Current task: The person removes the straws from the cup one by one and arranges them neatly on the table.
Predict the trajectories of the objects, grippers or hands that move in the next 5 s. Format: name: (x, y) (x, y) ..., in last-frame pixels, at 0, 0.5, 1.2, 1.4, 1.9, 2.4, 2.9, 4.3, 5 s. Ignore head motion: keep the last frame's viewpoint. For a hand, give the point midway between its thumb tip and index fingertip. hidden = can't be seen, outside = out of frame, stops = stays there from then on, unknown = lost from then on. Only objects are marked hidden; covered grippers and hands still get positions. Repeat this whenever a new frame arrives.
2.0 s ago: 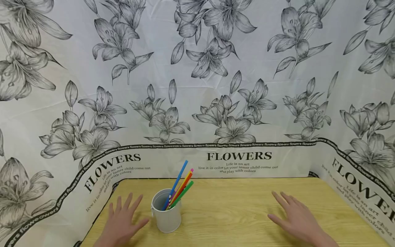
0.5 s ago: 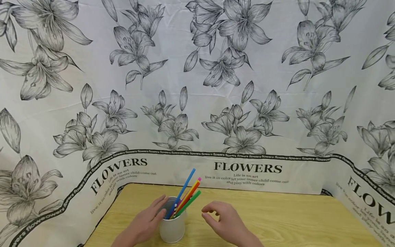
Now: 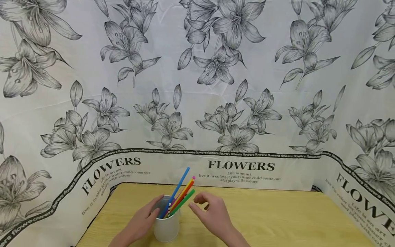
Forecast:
green straw: (179, 207) (179, 206) (180, 197) (186, 187) (199, 155) (209, 162) (205, 182) (199, 210) (199, 213)
right hand: (198, 203) (191, 197) (190, 186) (200, 170) (211, 129) (213, 137) (210, 157) (205, 188) (203, 192)

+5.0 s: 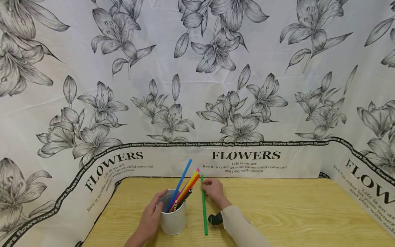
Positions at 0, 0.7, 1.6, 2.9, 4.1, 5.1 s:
red-orange straw: (186, 193) (186, 193) (186, 193) (186, 193) (185, 193) (194, 185)
right hand: (207, 185) (208, 185) (209, 186) (205, 184) (195, 186) (208, 176)

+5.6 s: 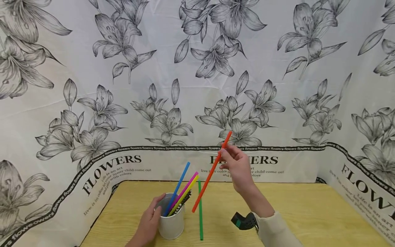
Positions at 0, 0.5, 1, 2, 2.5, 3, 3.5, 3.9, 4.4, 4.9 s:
red-orange straw: (212, 172) (212, 190) (212, 200) (212, 207) (211, 210) stops
right hand: (225, 148) (217, 161) (214, 171) (214, 184) (212, 185) (212, 188) stops

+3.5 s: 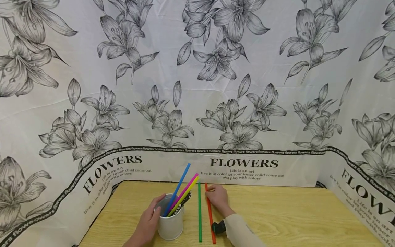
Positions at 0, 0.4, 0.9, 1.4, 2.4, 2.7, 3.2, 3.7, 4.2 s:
right hand: (213, 191) (213, 191) (213, 191) (213, 191) (211, 187) (204, 185) (198, 190) (196, 190) (194, 187)

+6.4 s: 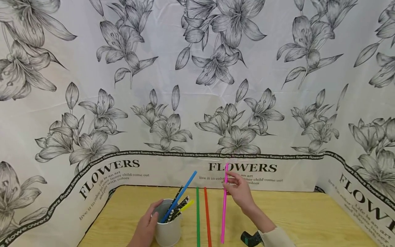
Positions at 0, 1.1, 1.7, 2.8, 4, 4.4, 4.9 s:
pink straw: (225, 203) (220, 213) (219, 217) (217, 219) stops
right hand: (230, 177) (223, 192) (220, 198) (219, 200) stops

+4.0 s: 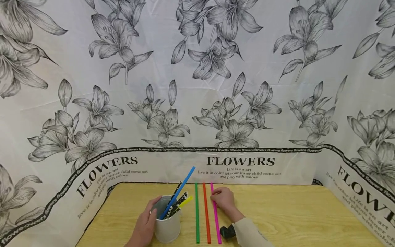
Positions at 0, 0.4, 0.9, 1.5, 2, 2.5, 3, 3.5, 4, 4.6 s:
blue straw: (178, 192) (178, 192) (178, 192) (178, 192) (178, 192) (178, 192) (178, 192) (177, 193) (181, 194) (201, 178)
right hand: (217, 195) (217, 195) (217, 195) (217, 195) (217, 195) (206, 188) (193, 185) (188, 185) (191, 184) (218, 167)

